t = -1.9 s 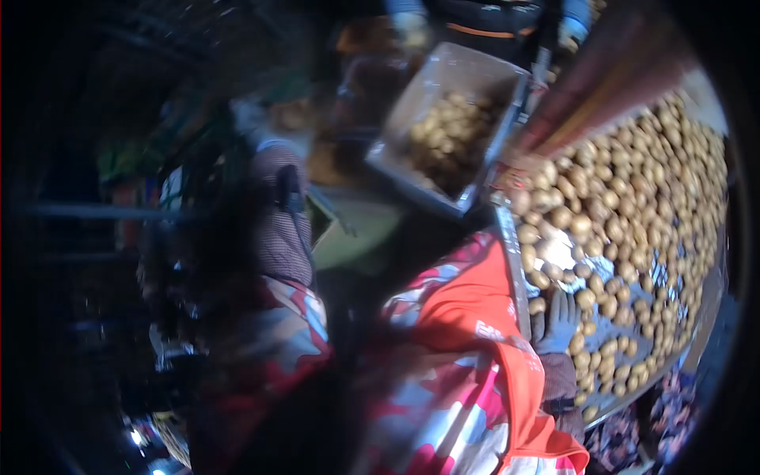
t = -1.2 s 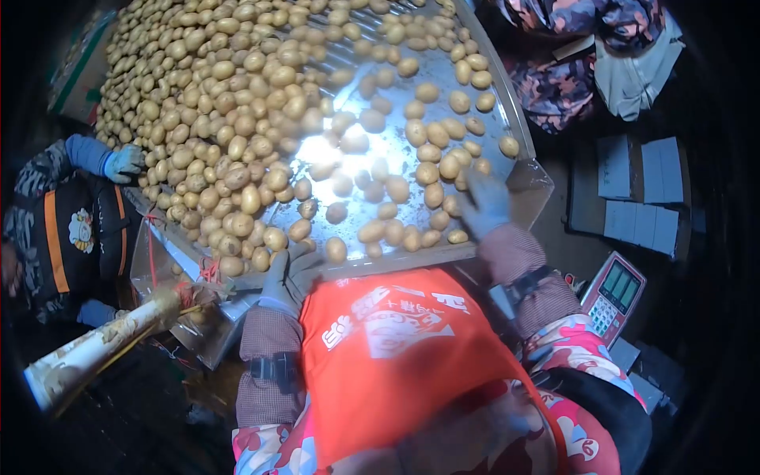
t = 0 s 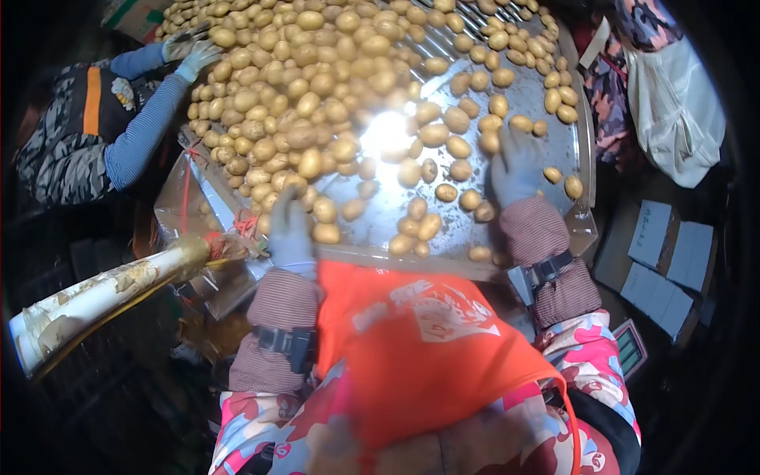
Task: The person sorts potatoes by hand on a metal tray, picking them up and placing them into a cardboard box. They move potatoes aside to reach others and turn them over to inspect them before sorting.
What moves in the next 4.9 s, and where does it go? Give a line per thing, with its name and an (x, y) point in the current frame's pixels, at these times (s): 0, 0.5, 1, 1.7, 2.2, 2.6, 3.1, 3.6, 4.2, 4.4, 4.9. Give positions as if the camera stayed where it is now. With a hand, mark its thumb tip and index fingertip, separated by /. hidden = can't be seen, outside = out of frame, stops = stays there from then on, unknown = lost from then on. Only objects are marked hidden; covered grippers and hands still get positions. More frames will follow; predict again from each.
oval yellow potato: hidden hidden hidden (417, 113) (270, 276) hidden hidden hidden hidden hidden hidden
round yellow potato: hidden hidden hidden hidden hidden hidden hidden hidden (376, 154) (324, 238) (309, 268)
left hand: (300, 201)/(297, 188) (358, 180)/(339, 150) (319, 204)/(309, 184) (406, 204)/(402, 178) (293, 263)/(297, 248) (240, 300)/(233, 288) (365, 223)/(386, 215) (215, 296)/(220, 295) (331, 212)/(351, 205) (315, 227)/(328, 216) (294, 241)/(306, 227)
right hand: (494, 154)/(492, 135) (455, 158)/(454, 130) (401, 108)/(389, 88) (401, 125)/(416, 100) (468, 184)/(465, 174) (394, 121)/(383, 77) (404, 163)/(400, 129) (437, 164)/(430, 146) (373, 171)/(363, 145) (303, 208)/(290, 186) (305, 223)/(306, 209)

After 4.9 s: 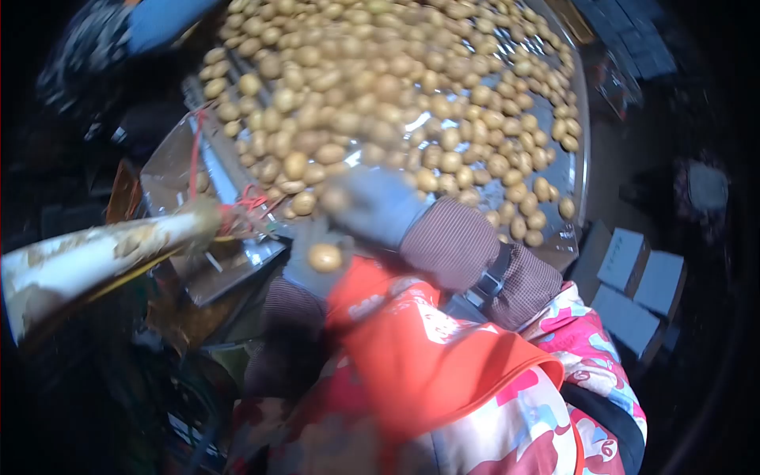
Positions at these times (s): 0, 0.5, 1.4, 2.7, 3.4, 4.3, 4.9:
small oblong potato: hidden hidden hidden (432, 232) (354, 236) hidden hidden
small blemished potato: hidden hidden hidden hidden (476, 247) (476, 247) (436, 240)
left hand: (312, 226)/(326, 213) (181, 260)/(192, 251) (332, 206)/(354, 213) (415, 237)/(429, 228) (365, 213)/(376, 207) (369, 208)/(373, 208) (364, 206)/(369, 201)
right hand: (341, 206)/(340, 191) (528, 165)/(533, 148) (426, 211)/(420, 195) (457, 244)/(456, 216) (504, 274)/(509, 253) (491, 231)/(489, 215) (433, 244)/(427, 234)

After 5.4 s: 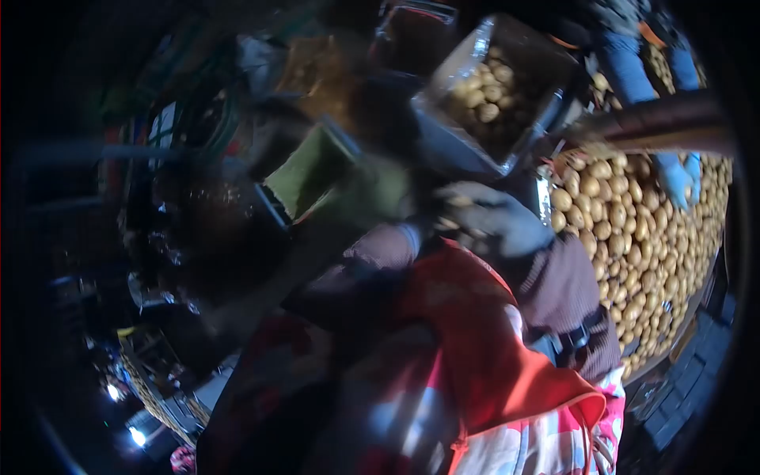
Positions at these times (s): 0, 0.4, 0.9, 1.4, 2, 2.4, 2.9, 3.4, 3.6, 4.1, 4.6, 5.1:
small blemished potato: (457, 203) (384, 167) hidden hidden hidden hidden hidden hidden hidden hidden hidden hidden
round yellow potato: hidden hidden hidden hidden (583, 277) (568, 244) (542, 198) hidden hidden hidden hidden hidden
large yellow potato: hidden hidden hidden hidden hidden hidden (674, 264) (646, 267) (607, 268) (615, 285) (613, 285) (600, 269)
large round potato: hidden hidden hidden hidden hidden hidden hidden hidden hidden (626, 281) (625, 277) (621, 261)
left hand: (446, 211)/(453, 215) (396, 142)/(401, 136) (517, 153)/(514, 169) (585, 263)/(572, 270) (594, 263)/(595, 272) (546, 161)/(547, 178) (548, 173)/(554, 191) (629, 278)/(629, 272) (613, 282)/(614, 276) (631, 273)/(625, 285) (630, 286)/(628, 283) (628, 242)/(622, 265)
right hand: (463, 213)/(443, 191) (502, 207)/(501, 189) (558, 307)/(570, 304) (627, 343)/(639, 345) (657, 294)/(665, 294) (645, 283)/(659, 286) (668, 263)/(683, 263) (646, 276)/(648, 264) (676, 271)/(680, 266) (640, 287)/(642, 279) (663, 316)/(661, 313) (641, 303)/(652, 294)

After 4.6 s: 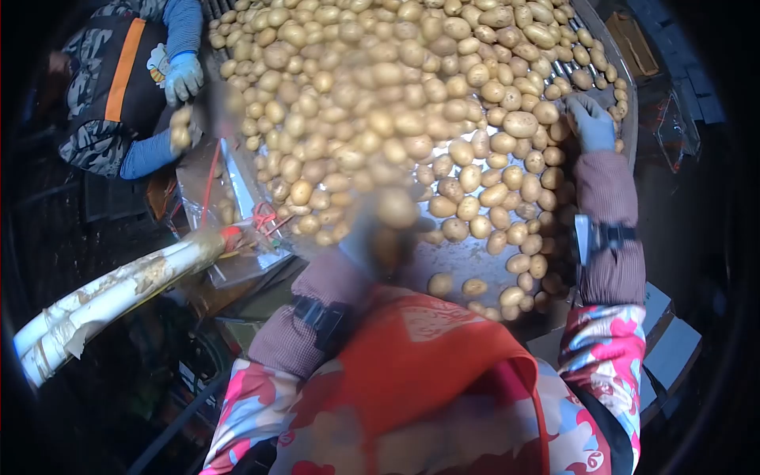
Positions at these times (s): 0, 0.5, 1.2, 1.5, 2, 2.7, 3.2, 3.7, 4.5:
large yellow potato: (385, 245) (333, 275) (194, 285) hidden hidden hidden hidden hidden hidden
large round potato: (397, 209) (344, 237) (176, 270) hidden hidden hidden hidden hidden hidden
pair of tan potatoes: hidden hidden (265, 311) (151, 292) hidden hidden hidden hidden hidden
oval yellow potato: hidden hidden hidden hidden hidden hidden (436, 274) (374, 287) (221, 278)
left hand: (413, 207)/(423, 194) (314, 227)/(361, 225) (193, 317)/(199, 307) (209, 323)/(211, 317) (214, 277)/(229, 277) (360, 238)/(378, 254) (404, 265)/(423, 271) (384, 264)/(405, 260) (207, 258)/(221, 249)
right hand: (562, 98)/(560, 94) (505, 145)/(510, 111) (252, 294)/(250, 289) (180, 304)/(186, 299) (333, 264)/(327, 243) (529, 267)/(545, 250) (469, 287)/(480, 260) (462, 243)/(474, 219) (504, 258)/(509, 248)

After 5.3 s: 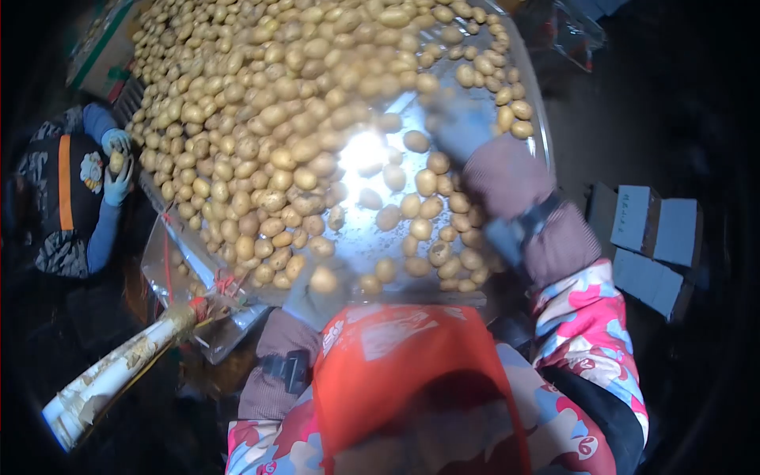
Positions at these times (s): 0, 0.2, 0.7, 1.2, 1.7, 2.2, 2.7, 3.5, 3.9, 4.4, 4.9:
oval yellow potato: (323, 280) (243, 341) hidden hidden hidden hidden hidden hidden hidden hidden hidden
smooth yellow potato: hidden hidden hidden (342, 234) (314, 297) (338, 304) (317, 307) (272, 355) (282, 361) (284, 368) (299, 342)
smooth yellow potato: hidden hidden hidden hidden hidden hidden (313, 283) (264, 330) (273, 334) (276, 345) (300, 319)
left hand: (303, 262)/(336, 259) (222, 336)/(245, 325) (279, 304)/(309, 300) (347, 256)/(350, 245) (300, 271)/(322, 258) (342, 280)/(353, 262) (333, 274)/(338, 252) (243, 320)/(264, 296) (245, 325)/(272, 298) (247, 334)/(276, 306) (301, 310)/(313, 288)
right hand: (434, 117)/(429, 103) (461, 83)/(453, 60) (467, 90)/(462, 63) (367, 180)/(360, 155) (352, 144)/(347, 123) (356, 153)/(341, 118) (328, 277)/(311, 257) (273, 197)/(271, 187) (274, 205)/(273, 194) (276, 193)/(275, 187) (294, 310)/(274, 287)

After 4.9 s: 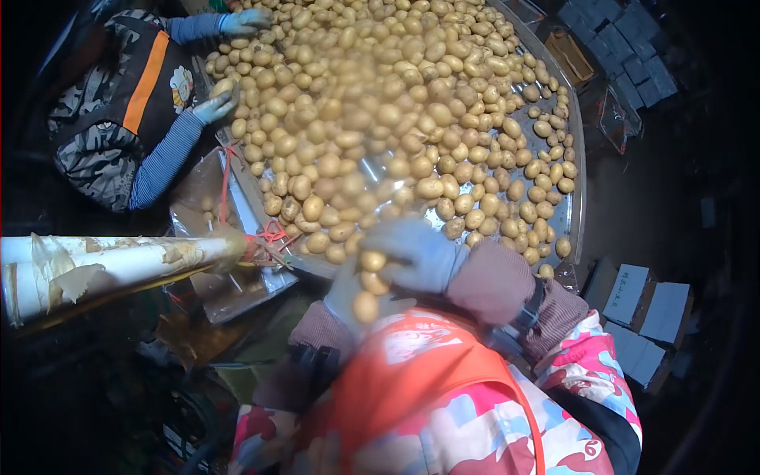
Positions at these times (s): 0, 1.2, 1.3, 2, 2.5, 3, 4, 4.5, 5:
smooth yellow potato: (366, 306) (389, 294) (390, 295) (381, 309) (375, 319) (364, 327) (222, 424) (190, 391) hidden
smooth yellow potato: (375, 283) (391, 266) (392, 268) (384, 282) (377, 292) (363, 300) (212, 411) (181, 385) hidden
round golden potato: hidden (410, 261) (412, 260) (400, 273) (391, 282) (374, 289) (206, 402) (172, 378) hidden
oval golden potato: (373, 260) (374, 250) (376, 251) (368, 266) (362, 277) (346, 287) (201, 410) (173, 391) hidden
oval yellow potato: hidden hidden hidden (386, 270) (362, 306) (350, 315) (212, 420) (180, 397) hidden
large tan potato: hidden hidden hidden hidden hidden (442, 124) (192, 338) hidden hidden
left hand: (383, 272)/(396, 255) (376, 231)/(406, 229) (374, 232)/(407, 230) (411, 275)/(413, 263) (368, 300)/(366, 291) (366, 315)/(350, 297) (213, 410)/(209, 412) (169, 390)/(171, 389) (245, 294)/(265, 293)
right hand: (382, 267)/(368, 239) (451, 120)/(434, 99) (448, 133)/(432, 116) (393, 282)/(370, 269) (439, 131)/(430, 111) (431, 137)/(432, 120) (191, 335)/(190, 332) (268, 336)/(263, 330) (399, 288)/(397, 272)

